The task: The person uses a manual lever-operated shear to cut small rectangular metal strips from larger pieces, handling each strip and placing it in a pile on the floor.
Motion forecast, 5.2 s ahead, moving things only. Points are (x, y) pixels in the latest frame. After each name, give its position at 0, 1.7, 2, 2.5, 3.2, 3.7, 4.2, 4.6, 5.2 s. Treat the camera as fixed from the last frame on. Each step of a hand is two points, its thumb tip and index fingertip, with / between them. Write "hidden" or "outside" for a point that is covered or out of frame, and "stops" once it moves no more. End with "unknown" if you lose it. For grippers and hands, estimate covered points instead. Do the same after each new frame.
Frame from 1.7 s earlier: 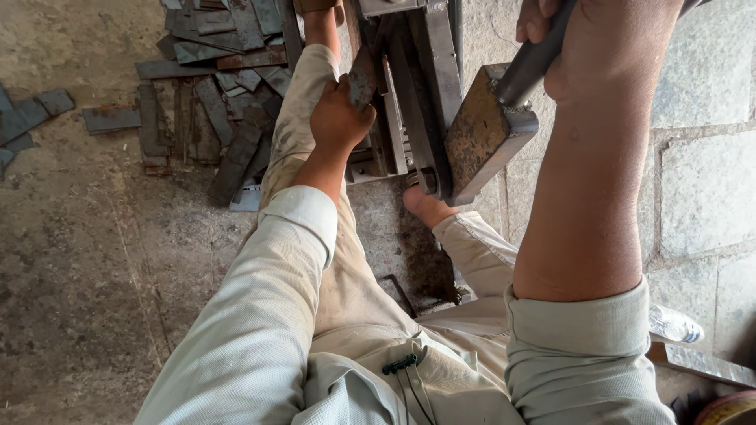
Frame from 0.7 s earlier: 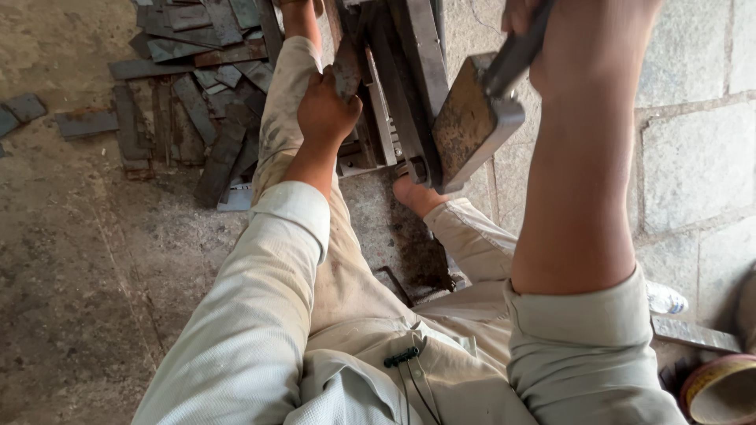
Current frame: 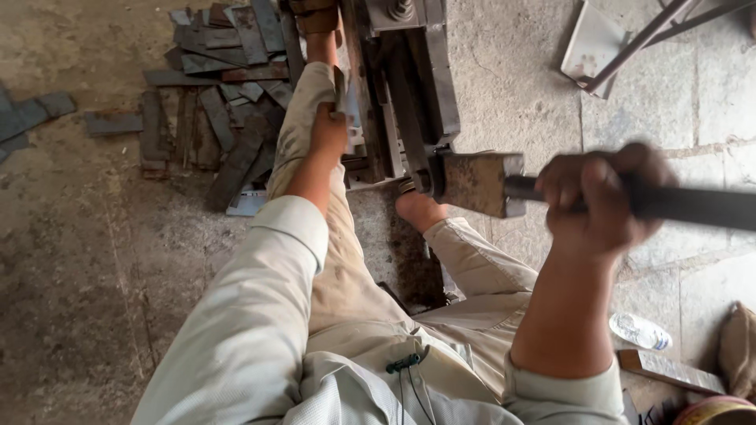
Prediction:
shear lever with long steel handle: (591, 195) (526, 59) (592, 135) (579, 238) (523, 179) (471, 171) (472, 161) (593, 88) (614, 41)
dark metal strip: (340, 92) (361, 83) (359, 81) (359, 86) (32, 92) hidden hidden hidden hidden
stack of metal strips: (234, 170) (234, 170) (234, 170) (234, 170) (234, 170) (234, 170) (234, 170) (254, 147) (219, 180)
left hand: (345, 115)/(342, 110) (367, 111)/(350, 74) (369, 109)/(355, 79) (365, 111)/(351, 79) (79, 102)/outside (152, 226)/(110, 229) (267, 194)/(227, 167) (260, 178)/(239, 162) (228, 170)/(216, 167)
right hand: (601, 168)/(607, 190) outside/(556, 8) (602, 115)/(611, 136) (591, 214)/(588, 240) (476, 157)/(477, 180) (346, 192)/(354, 209) (342, 162)/(345, 178) (630, 4)/(617, 30) outside/(619, 6)

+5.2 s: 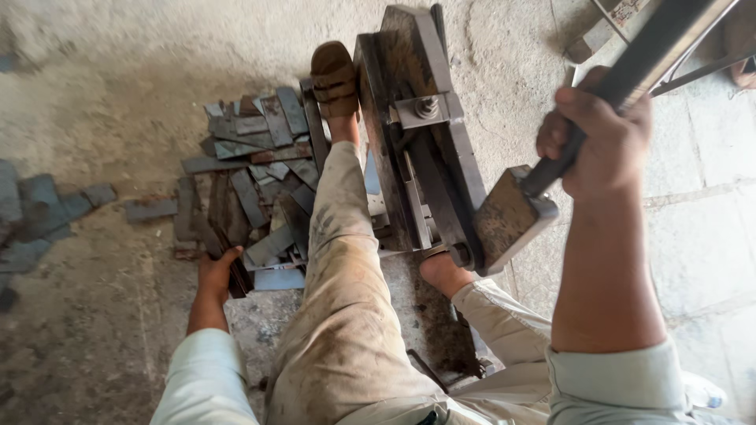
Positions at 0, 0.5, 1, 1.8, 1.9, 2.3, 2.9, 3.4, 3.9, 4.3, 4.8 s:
shear lever with long steel handle: (585, 132) (582, 139) (584, 149) (586, 144) (586, 142) (583, 143) (587, 141) (580, 153) (585, 147) (584, 149) (574, 150)
stack of metal strips: (230, 260) (260, 350) (372, 357) (375, 410) (377, 415) (375, 405) (358, 366) (348, 368) (376, 337) stops
gray metal strip: hidden hidden hidden hidden hidden hidden hidden hidden (377, 233) (381, 182) (381, 176)
left hand: (240, 248)/(228, 244) (274, 318)/(260, 274) (369, 328)/(360, 293) (353, 402)/(346, 330) (363, 411)/(349, 337) (372, 415)/(344, 339) (356, 369)/(336, 316) (350, 363)/(333, 312) (377, 265)/(368, 228) (385, 205)/(369, 174) (388, 198)/(374, 174)
right hand: (567, 96)/(583, 105) (546, 109)/(559, 127) (555, 118)/(566, 129) (557, 125)/(558, 129) (556, 126)/(558, 130) (554, 124)/(552, 129) (565, 108)/(571, 132) (559, 113)/(560, 132) (564, 107)/(568, 124) (561, 103)/(571, 126) (548, 112)/(557, 120)

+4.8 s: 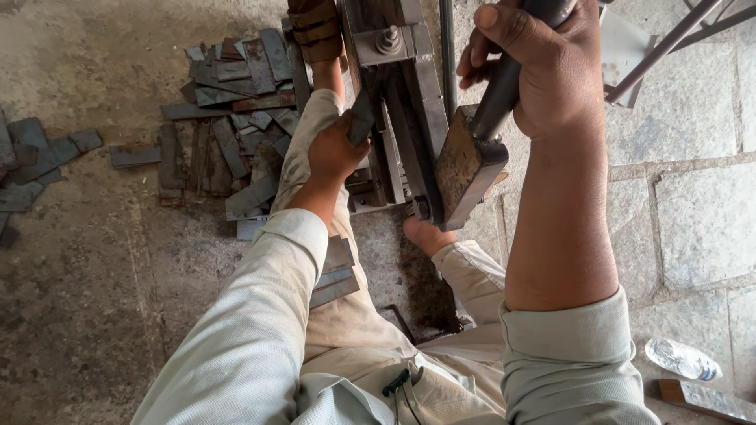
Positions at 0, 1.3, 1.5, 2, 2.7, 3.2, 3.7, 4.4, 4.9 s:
shear lever with long steel handle: (520, 61) (582, 200) (576, 293) (583, 120) (550, 66) (535, 51) (571, 291) (555, 125) (565, 118)
gray metal strip: (361, 118) (367, 119) (365, 127) (360, 139) (364, 117) (367, 115) (365, 129) hidden hidden
gray metal strip: hidden hidden hidden hidden hidden hidden hidden (306, 265) (313, 242)
left hand: (368, 142)/(355, 116) (373, 142)/(353, 108) (371, 141)/(353, 117) (354, 139)/(349, 130) (370, 143)/(351, 104) (372, 142)/(351, 102) (373, 145)/(362, 113) (268, 208)/(252, 199) (306, 266)/(299, 227)
right hand: (488, 12)/(501, 25) (575, 170)/(584, 190) (577, 269)/(577, 279) (551, 97)/(564, 117) (511, 34)/(529, 59) outside/(502, 13) (560, 262)/(562, 287) (532, 87)/(546, 109) (538, 85)/(552, 98)

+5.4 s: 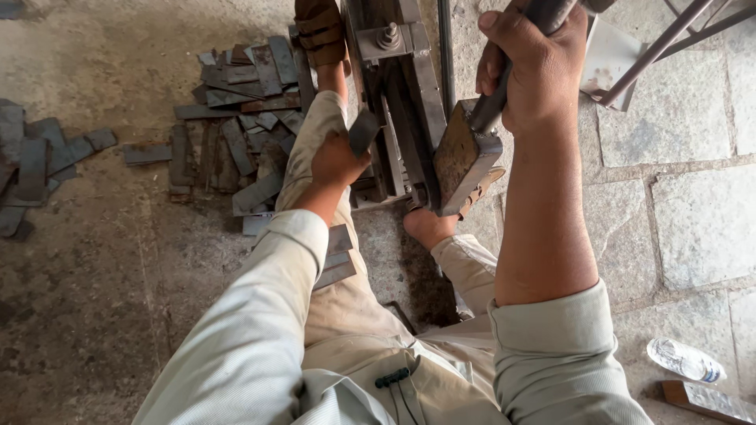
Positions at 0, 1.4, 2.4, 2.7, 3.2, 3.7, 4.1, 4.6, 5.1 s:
shear lever with long steel handle: (517, 61) (492, 63) (544, 91) (520, 62) (489, 46) (544, 283) (556, 164) (520, 62) (519, 58)
gray metal strip: (363, 132) (359, 111) (348, 133) (351, 124) (353, 119) (354, 131) (319, 115) outside hidden
blue-gray metal strip: hidden hidden (325, 228) (325, 228) (325, 228) (325, 228) (325, 228) (325, 228) (337, 199)
left hand: (368, 152)/(349, 138) (368, 131)/(347, 114) (344, 130)/(345, 134) (342, 119)/(341, 127) (344, 117)/(344, 125) (346, 120)/(344, 126) (306, 116)/(310, 125) (299, 214)/(282, 206) (324, 226)/(327, 181)
right hand: (491, 12)/(507, 30) outside/(491, 22) (521, 69)/(533, 80) (495, 26)/(515, 37) outside/(472, 9) (533, 265)/(539, 282) (546, 143)/(553, 158) (505, 34)/(517, 36) (503, 16)/(513, 32)

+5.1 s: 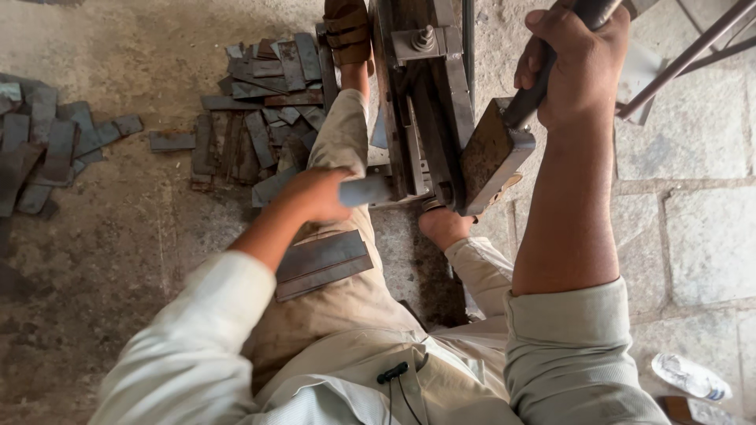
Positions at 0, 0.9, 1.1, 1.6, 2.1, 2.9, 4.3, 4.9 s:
shear lever with long steel handle: (555, 59) (535, 55) (534, 61) (568, 268) (594, 126) (542, 55) (588, 198) (589, 116)
blue-gray metal strip: (360, 191) (384, 113) (385, 112) (386, 116) (377, 113) (383, 119) (386, 130) (115, 107)
left hand: (345, 217)/(349, 174) (391, 135)/(372, 104) (393, 134)/(378, 105) (393, 139)/(374, 110) (367, 125)/(365, 122) (375, 119)/(377, 128) (377, 120)/(381, 129) (239, 109)/(241, 108)
right hand: (543, 19)/(552, 34) (521, 7)/(521, 17) (530, 7)/(530, 25) (567, 244)/(570, 259) (582, 108)/(585, 123) (532, 3)/(526, 19) (586, 179)/(590, 198) (575, 91)/(584, 108)

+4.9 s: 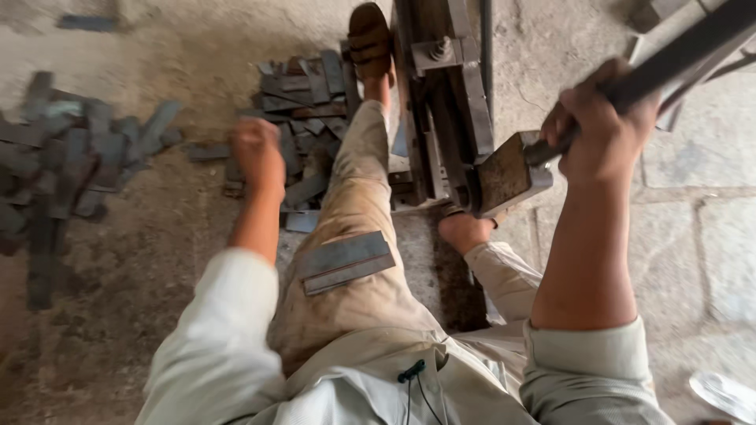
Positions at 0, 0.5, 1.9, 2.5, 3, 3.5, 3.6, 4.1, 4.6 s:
shear lever with long steel handle: (591, 112) (562, 79) (550, 78) (528, 76) (526, 83) (589, 238) (581, 210) (562, 82) (534, 72)
blue-gray metal strip: (344, 253) (347, 246) (397, 171) (397, 130) (397, 128) (392, 128) (379, 142) (393, 132) (392, 122)
left hand: (266, 123)/(267, 123) (339, 265)/(333, 234) (390, 185)/(392, 170) (402, 154)/(383, 122) (403, 150)/(383, 117) (396, 147)/(382, 132) (387, 145)/(381, 137) (401, 149)/(385, 122) (399, 147)/(379, 112)
right hand: (576, 90)/(585, 106) (541, 51)/(557, 59) (532, 41)/(539, 51) (535, 20)/(524, 43) (544, 25)/(532, 52) (579, 225)/(579, 237) (575, 191)/(578, 203) (543, 57)/(550, 66) (535, 19)/(526, 48)

